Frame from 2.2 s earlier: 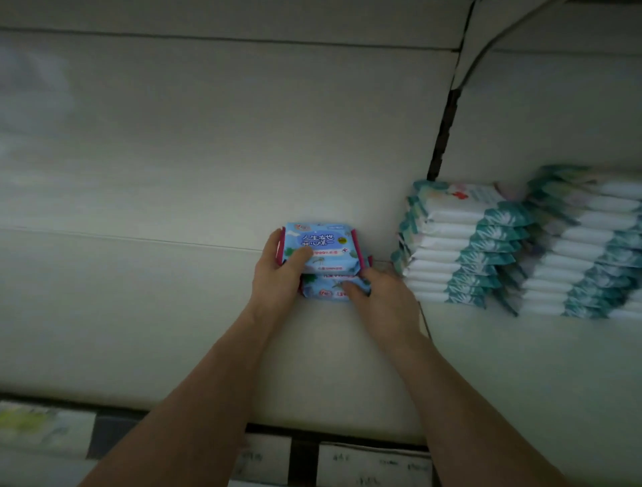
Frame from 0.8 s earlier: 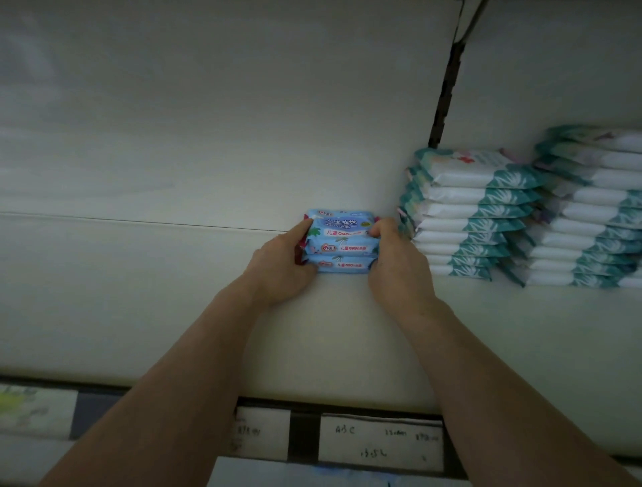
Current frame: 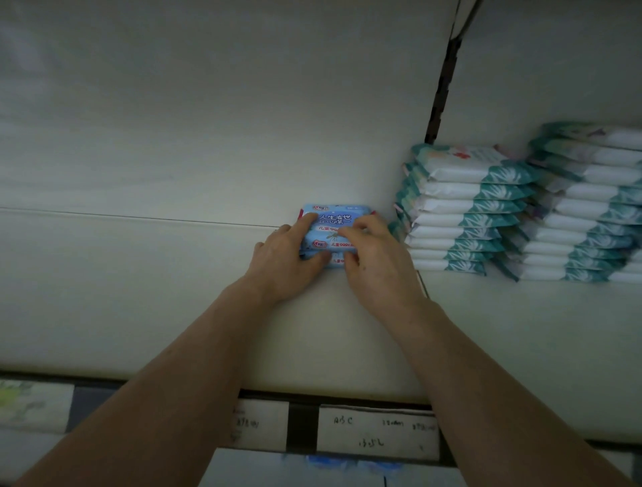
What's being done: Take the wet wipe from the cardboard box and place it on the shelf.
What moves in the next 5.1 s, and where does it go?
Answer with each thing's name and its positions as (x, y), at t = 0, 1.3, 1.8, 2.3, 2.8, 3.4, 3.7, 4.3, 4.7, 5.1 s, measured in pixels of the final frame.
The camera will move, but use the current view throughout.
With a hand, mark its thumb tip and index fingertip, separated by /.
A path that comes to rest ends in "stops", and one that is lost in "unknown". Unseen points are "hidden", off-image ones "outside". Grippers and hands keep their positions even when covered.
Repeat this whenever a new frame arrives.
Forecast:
left hand: (326, 249)/(312, 210) (324, 247)/(337, 227) (289, 241)/(274, 228) (146, 472)/(134, 435) unknown
right hand: (345, 247)/(339, 224) (353, 240)/(342, 227) (335, 219)/(323, 210) (248, 417)/(227, 404) unknown

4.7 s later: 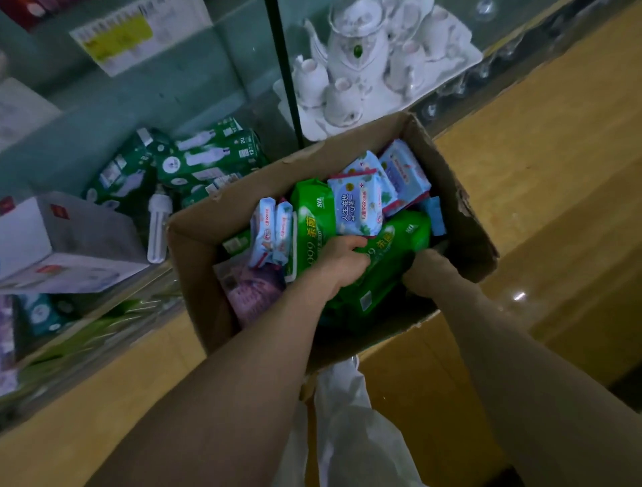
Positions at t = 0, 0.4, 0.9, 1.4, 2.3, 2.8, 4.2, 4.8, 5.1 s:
white and teal wet wipe pack: hidden hidden (401, 235) (311, 233) (300, 228) (282, 209) hidden hidden hidden
left hand: (365, 257)/(364, 236) (388, 272)/(372, 234) (364, 215)/(363, 226) (290, 231)/(292, 231) (284, 224)/(274, 223) (267, 210)/(257, 203) unknown
right hand: (405, 272)/(422, 261) (422, 266)/(427, 263) (418, 208)/(404, 210) (347, 233)/(340, 227) (340, 225)/(355, 224) (357, 229)/(366, 223) unknown

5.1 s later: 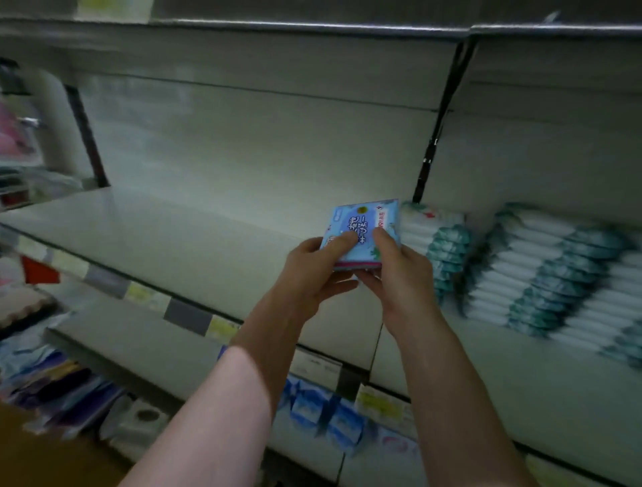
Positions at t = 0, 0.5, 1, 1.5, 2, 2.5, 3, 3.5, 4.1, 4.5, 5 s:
white and teal wet wipe pack: (317, 317) (415, 238) (437, 215) (458, 200) (441, 180) (448, 178) (445, 206) (440, 208) stops
blue wet wipe pack: (361, 235) (369, 218) (391, 197) (393, 211) (403, 210) (401, 200) (368, 207) (368, 214) (350, 232) (326, 237) (334, 231)
left hand: (356, 237)/(351, 246) (364, 213)/(369, 220) (381, 193)/(396, 202) (384, 201)/(390, 199) (411, 182)/(409, 193) (412, 180)/(409, 187) (371, 194)/(370, 195) (369, 206)/(369, 204) (334, 213)/(333, 219) unknown
right hand: (376, 228)/(365, 233) (413, 253)/(422, 223) (454, 215)/(445, 209) (465, 200)/(467, 199) (436, 183)/(437, 179) (439, 180)/(442, 185) (440, 202)/(438, 209) (436, 212)/(435, 228) (375, 242)/(368, 241) (343, 229)/(342, 234) (350, 231)/(350, 233)

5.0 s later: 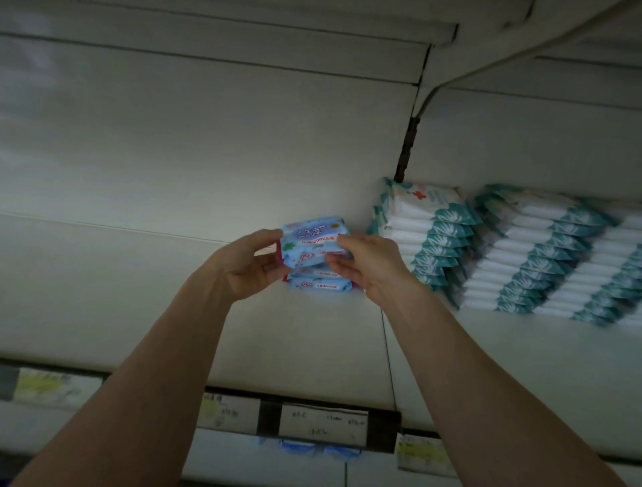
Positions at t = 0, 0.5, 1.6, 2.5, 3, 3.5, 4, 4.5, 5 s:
blue wet wipe pack: (314, 242) (322, 241) (327, 245) (319, 242) stops
right hand: (335, 240)/(338, 243) (353, 250)/(351, 259) (340, 247)/(328, 243) (321, 319)/(305, 307) outside unknown

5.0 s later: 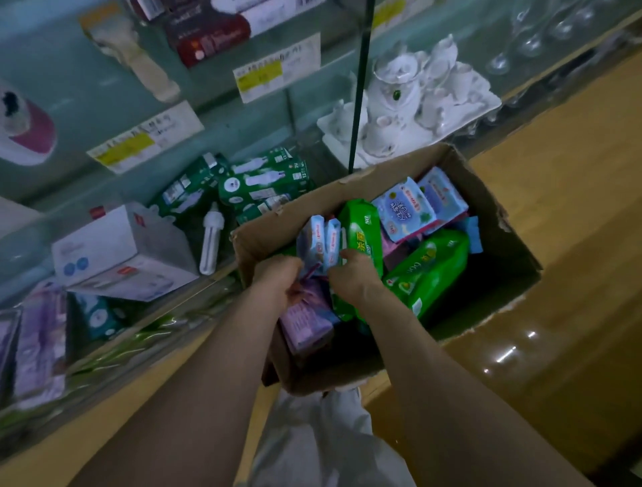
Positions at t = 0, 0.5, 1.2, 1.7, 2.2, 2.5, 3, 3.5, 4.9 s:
bunch of blue wet wipe packs: (321, 244) (318, 234) (340, 261) (555, 317) hidden hidden hidden hidden hidden
left hand: (301, 268)/(305, 270) (305, 242)/(312, 250) (333, 239)/(346, 252) (581, 286)/(553, 285) unknown
right hand: (333, 269)/(337, 257) (305, 246)/(329, 241) (351, 254)/(347, 263) (616, 319)/(611, 315) unknown

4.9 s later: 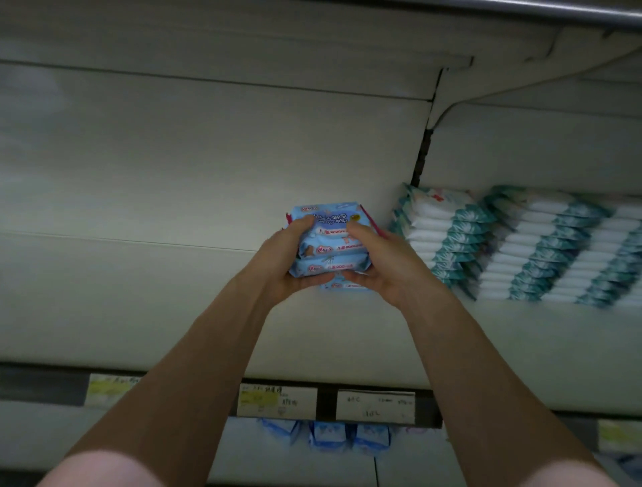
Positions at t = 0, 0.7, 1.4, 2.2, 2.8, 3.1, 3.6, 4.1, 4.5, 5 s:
bunch of blue wet wipe packs: (329, 239) (357, 215) (353, 221) (356, 223) (354, 224) (351, 226) (351, 226) hidden hidden hidden
left hand: (318, 218)/(329, 231) (344, 206)/(334, 215) (343, 211)/(335, 209) (355, 258)/(357, 218) (345, 247)/(349, 205) (346, 249)/(339, 230) (445, 352)/(452, 339) outside unknown
right hand: (343, 225)/(339, 230) (377, 214)/(372, 217) (374, 231)/(364, 230) (371, 230)/(355, 219) (370, 232)/(359, 217) (389, 251)/(379, 235) (464, 377)/(452, 384) outside unknown

